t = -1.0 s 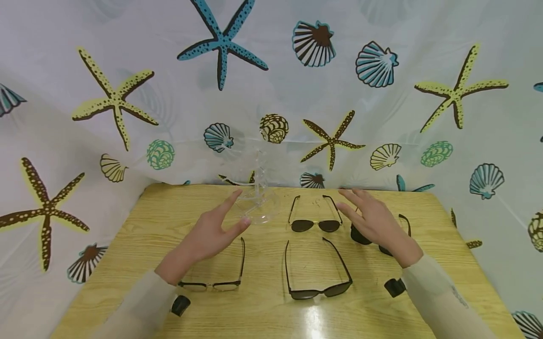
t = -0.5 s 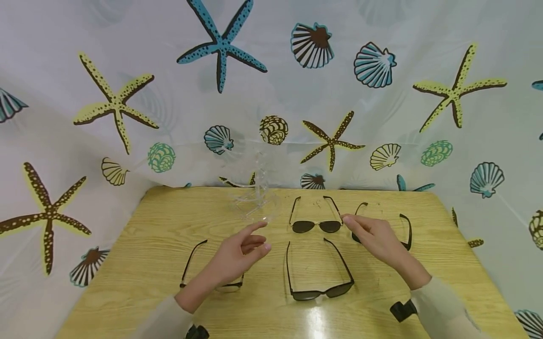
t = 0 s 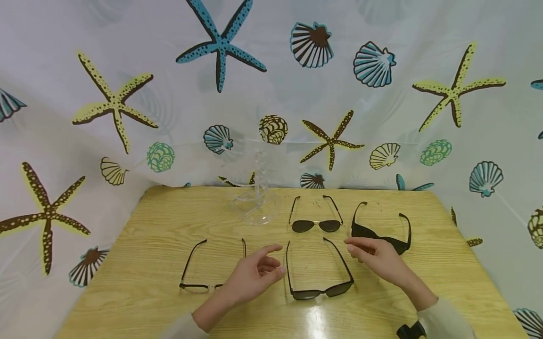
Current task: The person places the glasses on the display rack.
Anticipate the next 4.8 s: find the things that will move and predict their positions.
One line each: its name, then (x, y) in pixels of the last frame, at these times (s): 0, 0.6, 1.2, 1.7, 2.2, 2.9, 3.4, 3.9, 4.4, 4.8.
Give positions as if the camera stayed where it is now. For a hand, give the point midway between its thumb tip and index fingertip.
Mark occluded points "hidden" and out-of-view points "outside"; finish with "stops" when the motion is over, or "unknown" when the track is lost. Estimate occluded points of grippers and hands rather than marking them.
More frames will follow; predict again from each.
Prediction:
thin black-framed sunglasses: (323, 292) (323, 292) (324, 292) (323, 291) (321, 292) (316, 278) (306, 261) (294, 246) (287, 237) (283, 232)
left hand: (270, 247) (277, 263) (279, 269) (278, 266) (276, 266) (272, 255) (263, 243) (251, 233) (245, 225) (242, 221)
right hand: (326, 236) (324, 254) (324, 259) (323, 259) (322, 258) (318, 246) (307, 229) (294, 215) (286, 207) (282, 203)

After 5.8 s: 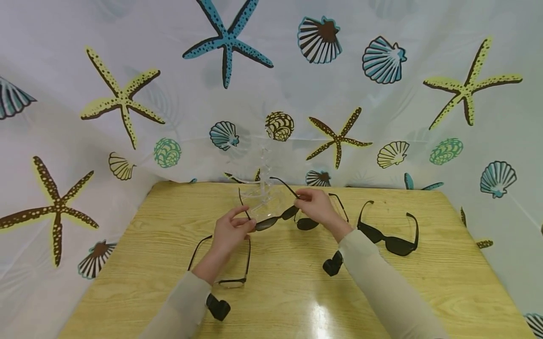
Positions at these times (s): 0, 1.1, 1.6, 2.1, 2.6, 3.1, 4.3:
thin black-framed sunglasses: (280, 217) (274, 205) (273, 201) (269, 196) stops
left hand: (241, 209) (238, 202) (239, 199) (236, 197) stops
right hand: (279, 193) (272, 186) (270, 182) stops

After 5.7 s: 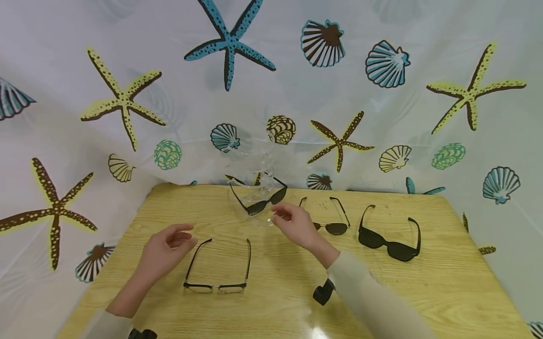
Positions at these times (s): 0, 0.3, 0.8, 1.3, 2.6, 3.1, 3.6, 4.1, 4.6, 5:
half-rim clear-lens eyeglasses: (216, 287) (216, 287) (216, 287) (216, 287) (216, 287) (216, 287) (225, 278) (234, 269) (244, 259) (251, 250)
left hand: (191, 226) (185, 238) (183, 253) (183, 261) (185, 265) (185, 265) (191, 258) (199, 252) (206, 245) (214, 238)
right hand: (257, 209) (250, 224) (242, 246) (233, 261) (231, 267) (231, 267) (239, 253) (248, 245) (255, 236) (262, 228)

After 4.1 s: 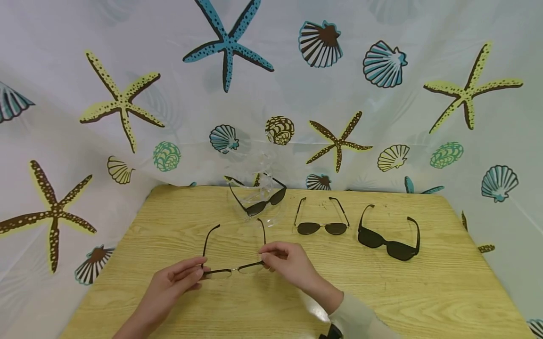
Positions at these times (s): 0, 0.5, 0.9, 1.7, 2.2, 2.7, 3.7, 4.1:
half-rim clear-lens eyeglasses: (234, 269) (243, 260) (251, 251) (260, 235) (266, 224) (268, 217) (269, 201) (268, 197)
left hand: (198, 253) (206, 246) (213, 239) (221, 226) (228, 219) (231, 212) (233, 199) (232, 195)
right hand: (247, 246) (255, 237) (262, 228) (269, 213) (271, 203) (272, 195) (271, 184) (269, 181)

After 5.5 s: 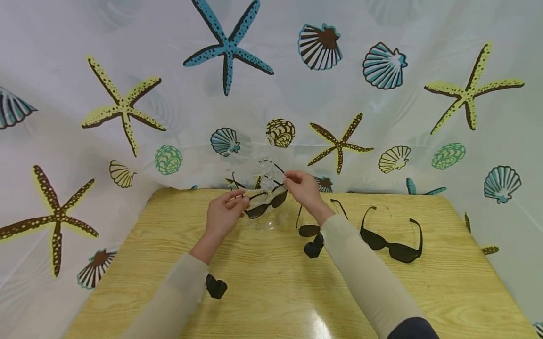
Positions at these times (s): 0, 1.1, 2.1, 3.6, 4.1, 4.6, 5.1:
left hand: (235, 192) (236, 191) (237, 192) (234, 190) (230, 197) (246, 211) (260, 214)
right hand: (269, 176) (266, 175) (265, 176) (270, 176) (290, 182) (310, 192) (323, 205)

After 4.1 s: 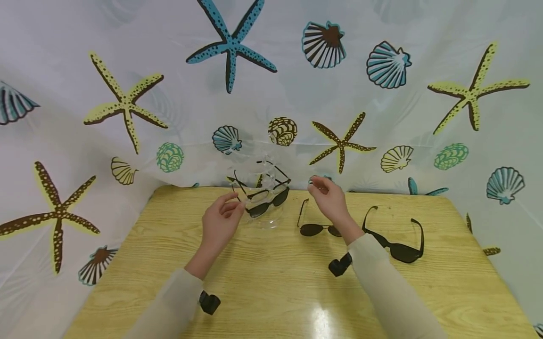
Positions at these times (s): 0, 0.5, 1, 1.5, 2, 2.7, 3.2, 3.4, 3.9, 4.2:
gold-framed aviator sunglasses: (325, 227) (325, 227) (325, 227) (325, 227) (326, 227) (325, 226) (315, 229) stops
left hand: (232, 195) (248, 210) (262, 213) (270, 212) (277, 213) (282, 213) (276, 216) stops
right hand: (292, 181) (312, 191) (325, 205) (325, 214) (324, 218) (320, 219) stops

